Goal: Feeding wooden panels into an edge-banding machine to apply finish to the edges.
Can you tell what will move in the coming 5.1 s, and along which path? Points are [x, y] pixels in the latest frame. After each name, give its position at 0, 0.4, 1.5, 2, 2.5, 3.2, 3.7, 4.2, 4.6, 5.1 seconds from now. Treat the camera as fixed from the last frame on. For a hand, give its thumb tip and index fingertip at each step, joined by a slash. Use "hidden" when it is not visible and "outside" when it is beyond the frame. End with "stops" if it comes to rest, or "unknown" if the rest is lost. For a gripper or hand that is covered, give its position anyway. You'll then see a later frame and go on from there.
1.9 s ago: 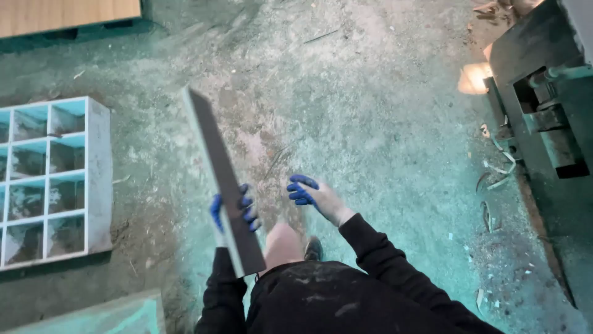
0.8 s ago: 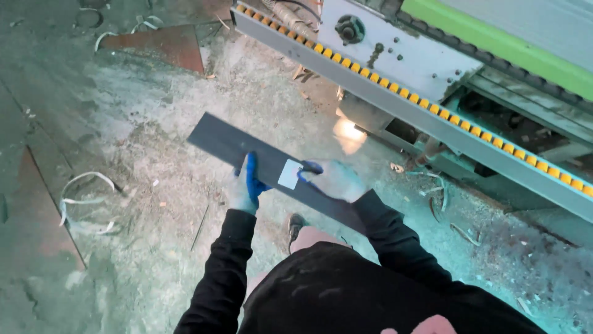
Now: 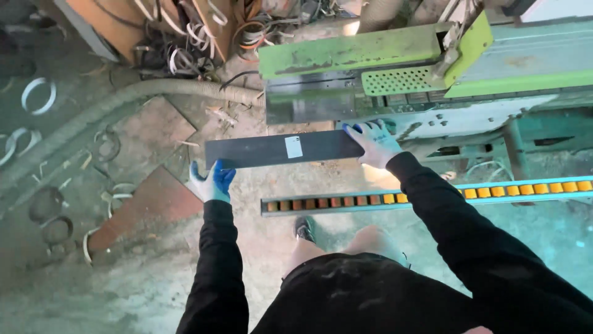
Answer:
long dark grey panel with white label: [290, 148] [298, 110] [344, 93] [349, 90] [357, 91] [352, 87] hidden hidden hidden hidden
left hand: [217, 161]/[196, 160] [233, 130]/[220, 124] [278, 119]/[271, 114] [283, 118]/[276, 116] [298, 118]/[289, 115] [351, 109]/[336, 106] [421, 180]/[412, 157] [482, 222]/[490, 184] outside outside
right hand: [358, 162]/[347, 128] [363, 124]/[381, 113] [340, 102]/[346, 110] [302, 105]/[326, 101] [315, 103]/[335, 107] [356, 164]/[377, 154] [478, 256]/[482, 248] outside outside outside

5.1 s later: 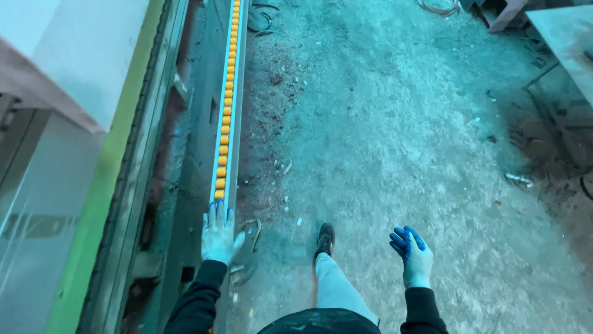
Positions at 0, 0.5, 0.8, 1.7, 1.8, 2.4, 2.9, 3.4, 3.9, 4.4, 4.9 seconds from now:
left hand: [244, 234]/[231, 207] [252, 127]/[239, 117] [255, 55]/[244, 48] outside outside outside outside outside outside outside outside
right hand: [408, 231]/[405, 227] [375, 42]/[372, 44] [369, 4]/[368, 6] outside outside outside outside outside outside outside outside

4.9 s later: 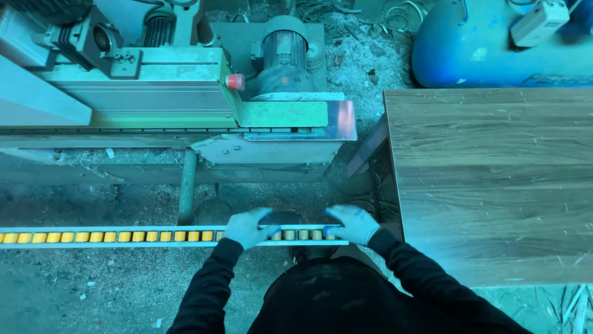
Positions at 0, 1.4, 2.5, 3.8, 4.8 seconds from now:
left hand: [275, 227]/[271, 211] [214, 199]/[206, 204] [214, 199]/[206, 204] [215, 198]/[206, 201] [269, 218]/[255, 223]
right hand: [327, 231]/[325, 208] [397, 170]/[406, 155] [396, 170]/[406, 155] [396, 168]/[406, 153] [403, 148]/[407, 111]

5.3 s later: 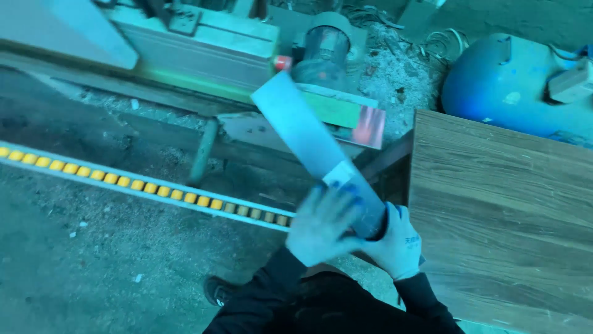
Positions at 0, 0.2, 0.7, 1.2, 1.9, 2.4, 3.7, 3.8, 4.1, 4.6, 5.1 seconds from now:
long dark grey panel with white label: [329, 167] [204, 225] [19, 317] outside outside outside outside outside outside outside outside
left hand: [363, 243]/[360, 208] [163, 240]/[149, 209] outside outside outside outside outside outside outside outside outside
right hand: [345, 238]/[382, 209] [253, 275]/[263, 220] outside outside outside outside outside outside outside outside outside

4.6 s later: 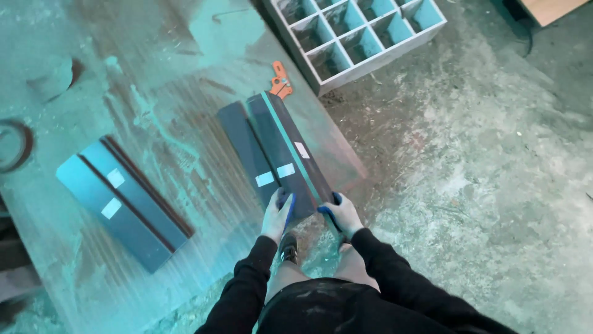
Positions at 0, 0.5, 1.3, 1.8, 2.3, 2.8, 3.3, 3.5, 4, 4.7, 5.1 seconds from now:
long dark grey panel with white label: [299, 153] [538, 199] outside outside outside outside outside outside outside outside outside
left hand: [292, 194]/[283, 189] [528, 74]/[499, 58] outside outside outside outside outside outside outside outside outside
right hand: [319, 205]/[325, 196] [519, 284]/[559, 265] outside outside outside outside outside outside outside outside outside

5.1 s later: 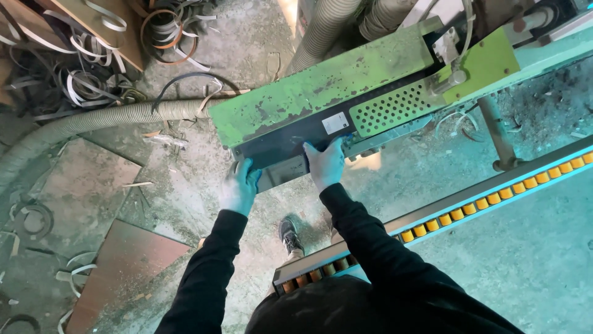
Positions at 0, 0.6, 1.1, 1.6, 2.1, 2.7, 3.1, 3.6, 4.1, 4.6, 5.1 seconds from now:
left hand: [260, 170]/[251, 161] [266, 170]/[257, 160] [314, 145]/[298, 141] [346, 130]/[320, 131] [468, 218]/[466, 189] outside outside outside outside outside outside
right hand: [307, 139]/[324, 140] [315, 136]/[330, 140] [342, 173]/[375, 147] [480, 259]/[481, 245] [572, 265]/[565, 253] outside outside outside outside outside outside

